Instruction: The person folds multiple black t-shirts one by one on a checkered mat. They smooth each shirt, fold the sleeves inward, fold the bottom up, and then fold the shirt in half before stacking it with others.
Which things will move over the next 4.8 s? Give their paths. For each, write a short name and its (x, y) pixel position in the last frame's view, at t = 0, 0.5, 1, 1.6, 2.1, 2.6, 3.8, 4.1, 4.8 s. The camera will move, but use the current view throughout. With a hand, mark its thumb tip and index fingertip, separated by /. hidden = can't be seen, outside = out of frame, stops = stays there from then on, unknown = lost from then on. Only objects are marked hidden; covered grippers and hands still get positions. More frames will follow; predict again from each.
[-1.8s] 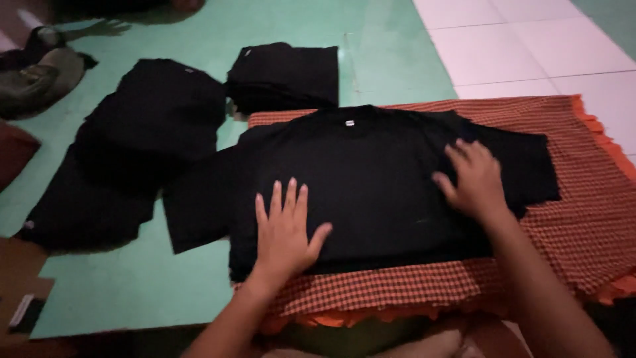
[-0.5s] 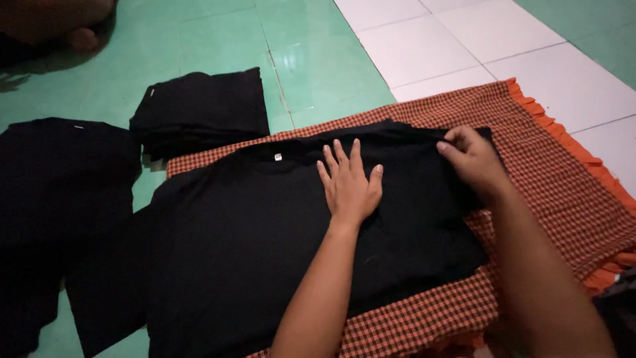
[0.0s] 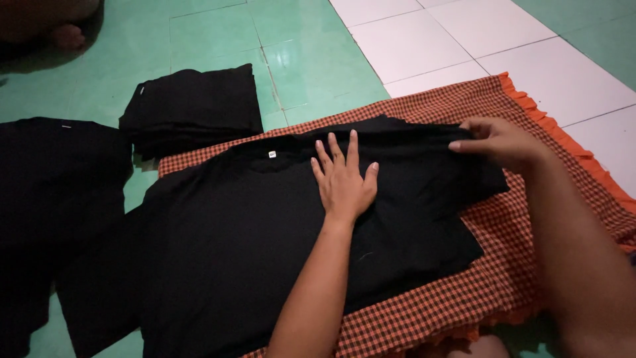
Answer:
black t-shirt: (290, 237) (291, 235) (292, 233) (296, 238) (296, 238) (296, 238) (310, 228) (298, 232) (298, 232)
left hand: (375, 165)/(352, 131) (378, 164)/(351, 137) (377, 166)/(347, 136) (384, 182)/(348, 157) (319, 215)/(297, 193) (316, 237)/(297, 198) (323, 241)/(300, 198) (288, 222)/(260, 188) (289, 225)/(259, 192)
right hand: (454, 148)/(460, 144) (449, 131)/(454, 119) (427, 140)/(419, 130) (369, 143)/(359, 128) (328, 206)/(306, 174) (323, 205)/(308, 165) (304, 154)/(311, 150) (318, 208)/(318, 166) (371, 275)/(357, 222)

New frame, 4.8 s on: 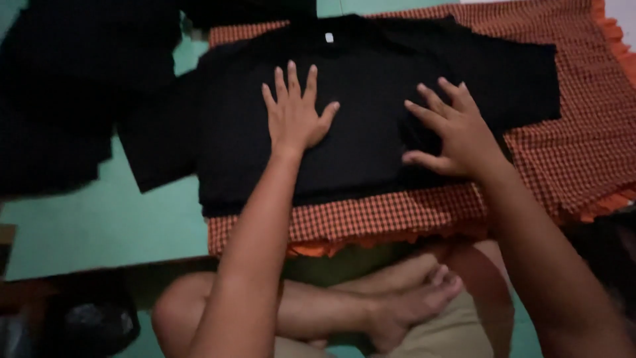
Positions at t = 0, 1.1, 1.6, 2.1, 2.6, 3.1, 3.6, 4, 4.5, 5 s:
left hand: (336, 104)/(312, 66) (401, 148)/(387, 106) (441, 155)/(445, 106) (491, 149)/(479, 98) (490, 149)/(479, 98) (491, 149)/(479, 98) stops
right hand: (407, 159)/(407, 105) (494, 153)/(482, 150) (483, 128)/(485, 115) (518, 89)/(538, 86) (538, 69)/(546, 67) (522, 78)/(536, 76) (520, 63)/(530, 53) (512, 56)/(519, 48) (513, 76)/(513, 45) (507, 76)/(521, 39)

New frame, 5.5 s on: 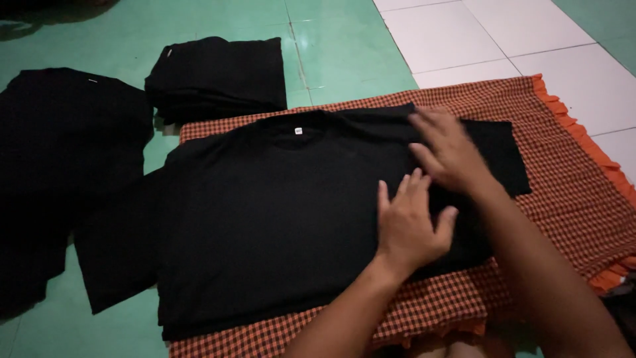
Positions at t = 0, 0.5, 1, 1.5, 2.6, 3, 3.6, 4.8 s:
left hand: (455, 213)/(430, 177) (381, 196)/(346, 168) (285, 171)/(258, 137) (286, 165)/(259, 136) stops
right hand: (413, 147)/(412, 119) (347, 156)/(347, 110) (317, 171)/(313, 132) (312, 174)/(312, 133) (321, 117)/(316, 102) (334, 106)/(336, 85) (320, 85)/(322, 100) (330, 91)/(335, 100)

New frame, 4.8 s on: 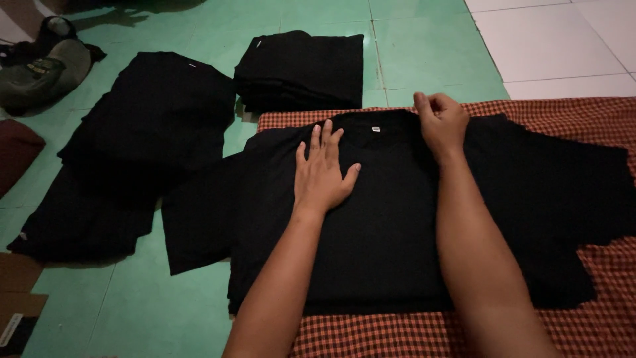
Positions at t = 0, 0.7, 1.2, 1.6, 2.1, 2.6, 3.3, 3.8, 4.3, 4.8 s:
left hand: (359, 166)/(339, 129) (325, 153)/(316, 121) (247, 186)/(231, 164) (218, 201)/(198, 181) (235, 189)/(223, 170) (339, 174)/(321, 150) (344, 171)/(326, 150) (358, 184)/(326, 150) (348, 270)/(313, 213) (372, 231)/(348, 189)
right hand: (416, 94)/(418, 104) (345, 168)/(343, 159) (336, 171)/(332, 151) (333, 169)/(331, 152) (334, 172)/(332, 151) (331, 173)/(330, 150) (344, 158)/(363, 128) (418, 175)/(433, 130) (448, 270)/(461, 207) (475, 201)/(482, 159)

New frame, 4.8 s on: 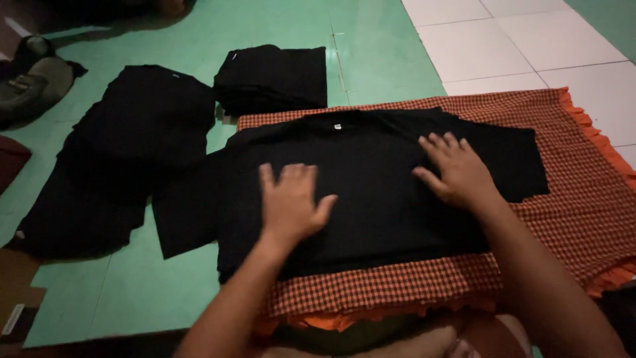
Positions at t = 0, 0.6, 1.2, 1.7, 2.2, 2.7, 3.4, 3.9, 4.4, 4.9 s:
black t-shirt: (272, 72) (272, 72) (272, 72) (272, 72) (272, 72) (266, 73) (272, 41) (365, 142) (362, 160) (335, 189)
left hand: (334, 199)/(313, 168) (417, 201)/(400, 161) (417, 202)/(402, 161) (407, 184)/(391, 149) (306, 102)/(297, 83) (310, 101)/(306, 86) (248, 38)/(250, 31) (326, 154)/(335, 173) (332, 163)/(324, 145) (290, 143)/(277, 155)
right hand: (417, 173)/(420, 140) (415, 126)/(415, 103) (476, 162)/(484, 127) (424, 154)/(421, 111) (339, 150)/(352, 115) (338, 154)/(350, 118) (339, 152)/(352, 117) (354, 164)/(368, 110) (377, 159)/(352, 126) (380, 149)/(375, 145)

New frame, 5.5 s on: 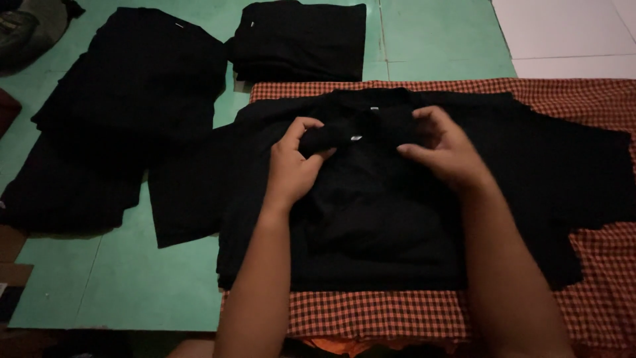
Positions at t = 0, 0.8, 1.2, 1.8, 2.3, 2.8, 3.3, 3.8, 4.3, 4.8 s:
black t-shirt: (370, 189) (379, 192) (384, 202) (394, 221) (391, 228) (370, 227) (364, 228) (382, 247) (387, 280) (377, 252)
left hand: (333, 146)/(323, 126) (320, 155)/(318, 151) (331, 183)/(344, 165) (341, 246)/(347, 230) (323, 236)/(338, 230) (348, 179)/(343, 145) (368, 241)/(369, 169) (360, 259)/(373, 219) (372, 327)/(376, 279) (332, 198)/(338, 173)
right hand: (401, 151)/(412, 117) (437, 145)/(437, 128) (448, 178)/(432, 162) (476, 218)/(453, 201) (493, 225)/(457, 211) (411, 212)/(404, 184) (392, 218)/(387, 196) (408, 255)/(398, 230) (409, 314)/(396, 271) (408, 302)/(408, 252)

